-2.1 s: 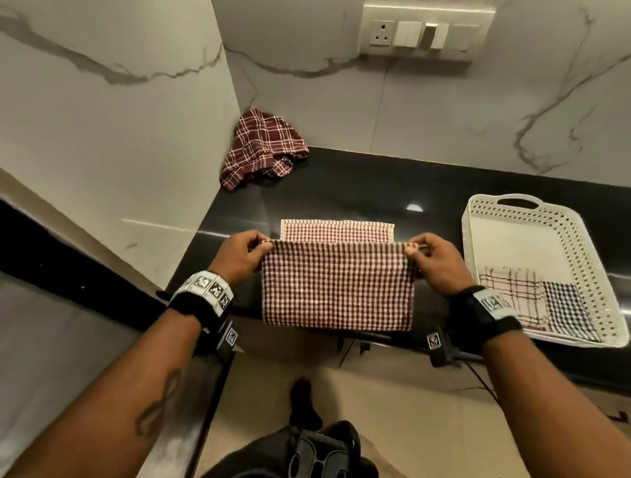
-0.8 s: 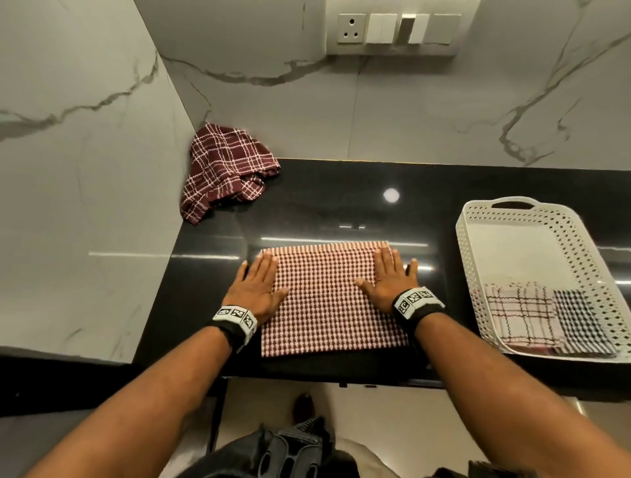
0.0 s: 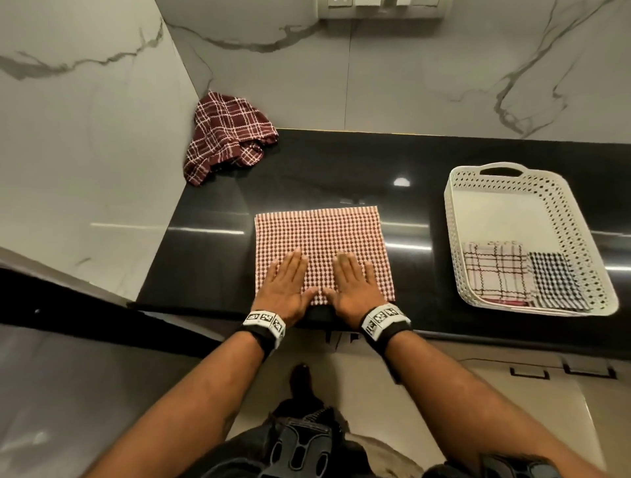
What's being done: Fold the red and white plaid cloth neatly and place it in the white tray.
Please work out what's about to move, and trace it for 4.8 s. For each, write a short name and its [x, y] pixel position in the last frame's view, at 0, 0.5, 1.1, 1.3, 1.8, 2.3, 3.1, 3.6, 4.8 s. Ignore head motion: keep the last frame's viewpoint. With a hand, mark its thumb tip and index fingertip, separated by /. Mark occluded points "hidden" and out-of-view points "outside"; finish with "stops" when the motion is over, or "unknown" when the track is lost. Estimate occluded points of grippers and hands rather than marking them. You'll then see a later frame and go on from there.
red and white checked cloth: [322, 254] [323, 290] [315, 279] [315, 279] [316, 279] [318, 280] [322, 273] [324, 273] [326, 280]
left hand: [314, 288]/[302, 259] [258, 341]/[267, 305] [251, 273]/[246, 279] [253, 271]/[246, 276] [312, 290]/[311, 265] [274, 299]/[271, 268] [296, 339]/[314, 300] [304, 290]/[297, 300] [302, 305]/[307, 291]
right hand: [327, 287]/[338, 259] [387, 341]/[377, 302] [377, 265]/[382, 270] [377, 262]/[385, 267] [324, 285]/[327, 258] [359, 282]/[362, 254] [356, 338]/[339, 296] [348, 289]/[353, 297] [346, 308]/[340, 289]

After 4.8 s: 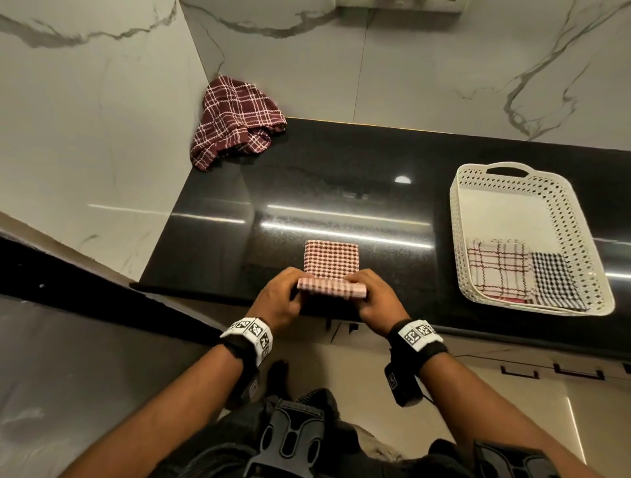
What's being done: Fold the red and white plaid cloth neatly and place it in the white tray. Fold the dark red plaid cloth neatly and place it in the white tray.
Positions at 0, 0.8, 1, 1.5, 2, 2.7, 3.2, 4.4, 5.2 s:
red and white checked cloth: [331, 269] [330, 260] [328, 260] [330, 278] [476, 262] [539, 279] [534, 271] hidden [562, 278]
dark red plaid cloth: [234, 117] [234, 117] [234, 117] [234, 117] [234, 117] [234, 117] [234, 117] [241, 131] [332, 207]
left hand: [306, 292]/[312, 279] [327, 268]/[328, 241] [324, 266]/[323, 240] [320, 267]/[325, 252] [492, 228]/[494, 224] [559, 250]/[555, 245] [545, 207]/[545, 201] [246, 105]/[254, 103] [317, 146]/[320, 143]
right hand: [349, 297]/[344, 278] [330, 268]/[336, 240] [328, 273]/[336, 244] [341, 278]/[343, 253] [511, 271]/[507, 265] [603, 288]/[594, 297] [582, 250]/[576, 242] [316, 223]/[323, 200] [358, 165]/[350, 163]

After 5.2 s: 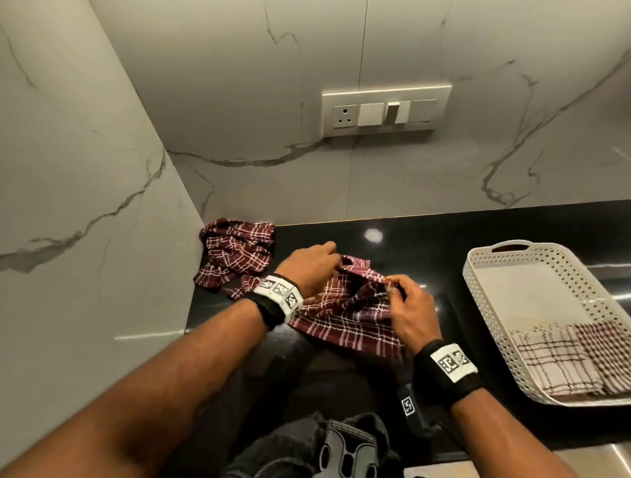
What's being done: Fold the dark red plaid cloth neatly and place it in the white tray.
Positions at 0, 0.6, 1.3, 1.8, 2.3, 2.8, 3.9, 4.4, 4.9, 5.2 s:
dark red plaid cloth: [345, 307] [348, 257] [323, 269] [353, 361] [347, 354] [351, 362] [346, 351] [344, 350] [346, 353] [353, 353]
left hand: [337, 270]/[337, 265] [257, 182]/[260, 187] [231, 379]/[239, 360] outside [254, 346]/[255, 344] [260, 330]/[261, 329] [351, 379]/[338, 344] [366, 405]/[353, 366] [299, 418]/[284, 390] [274, 381]/[276, 363]
right hand: [389, 287]/[381, 287] [451, 215]/[447, 218] [479, 336]/[469, 327] [518, 475]/[517, 477] [440, 305]/[438, 303] [430, 297]/[426, 299] [363, 378]/[362, 342] [363, 414]/[359, 374] [434, 391]/[443, 360] [379, 359]/[392, 353]

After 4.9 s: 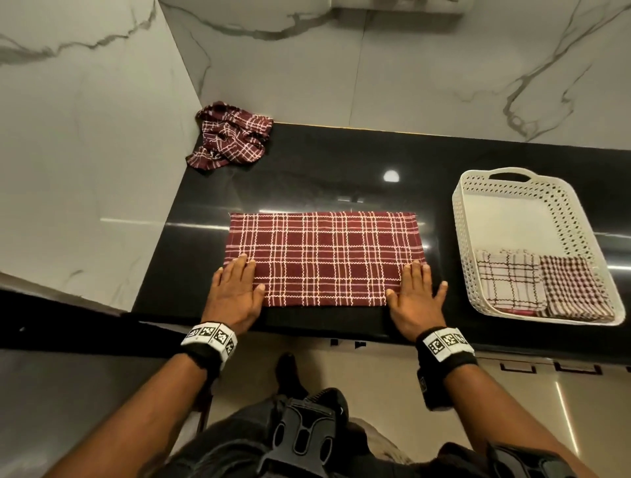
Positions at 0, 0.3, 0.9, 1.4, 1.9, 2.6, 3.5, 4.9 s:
dark red plaid cloth: [324, 258] [325, 254] [322, 217] [328, 230] [333, 262] [325, 268] [325, 262] [331, 304]
left hand: [261, 285]/[253, 263] [245, 254]/[251, 241] [278, 298]/[293, 285] [286, 330]/[283, 305] [279, 346]/[286, 340] [277, 225]/[281, 219] [307, 253]/[306, 224] [277, 353]/[290, 326]
right hand: [388, 288]/[405, 266] [343, 252]/[359, 252] [323, 208]/[334, 186] [351, 336]/[359, 310] [386, 348]/[379, 343] [378, 230]/[373, 226] [340, 259]/[352, 231] [382, 350]/[371, 328]

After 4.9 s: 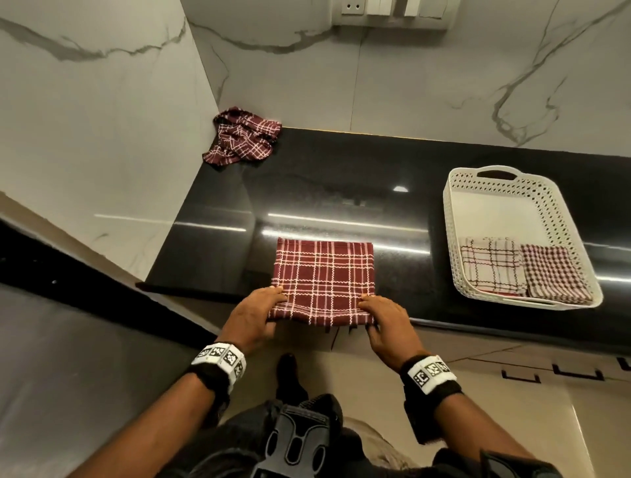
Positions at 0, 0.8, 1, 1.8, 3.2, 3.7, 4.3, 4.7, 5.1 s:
dark red plaid cloth: [323, 281] [324, 267] [327, 266] [327, 264] [323, 257] [325, 258] [339, 260] [471, 217] [514, 220]
left hand: [272, 323]/[284, 298] [285, 253]/[273, 243] [310, 265]/[311, 240] [329, 298]/[326, 266] [304, 244]/[298, 244] [317, 257]/[320, 232] [338, 257]/[338, 246] [478, 191]/[471, 188] [515, 198]/[512, 195]
right hand: [369, 324]/[359, 304] [369, 250]/[378, 257] [336, 259]/[344, 244] [345, 293]/[364, 258] [336, 246]/[344, 254] [317, 258]/[333, 236] [348, 257]/[371, 231] [498, 207]/[499, 207] [543, 213]/[540, 215]

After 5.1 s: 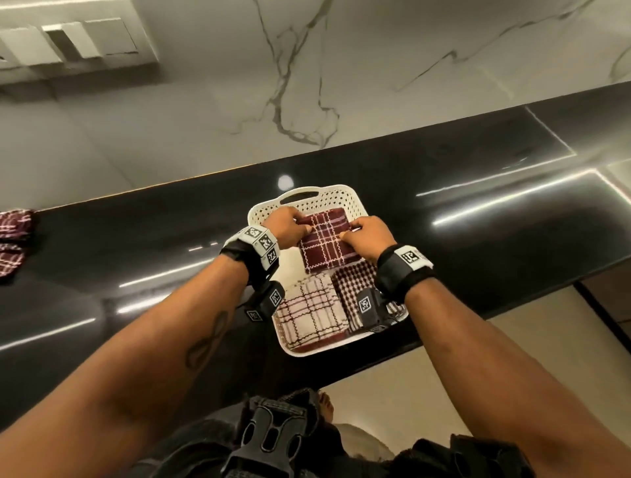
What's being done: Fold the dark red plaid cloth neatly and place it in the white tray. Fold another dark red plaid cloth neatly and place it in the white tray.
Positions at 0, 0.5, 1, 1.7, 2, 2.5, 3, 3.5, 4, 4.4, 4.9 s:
dark red plaid cloth: [13, 241] [13, 241] [13, 241] [9, 246] [39, 270] [79, 302] [92, 306] [136, 274] outside [95, 292] [124, 363]
left hand: [312, 227]/[310, 223] [306, 237]/[296, 226] [143, 258]/[146, 260] outside [8, 291]/[17, 283] outside [8, 267]/[28, 252] outside outside outside outside
right hand: [341, 233]/[342, 234] [339, 244]/[344, 246] [167, 279]/[177, 260] [73, 351]/[72, 316] [17, 307]/[4, 276] outside [34, 288]/[31, 283] [147, 224]/[143, 223] outside [193, 345]/[165, 341] [228, 414]/[215, 427]

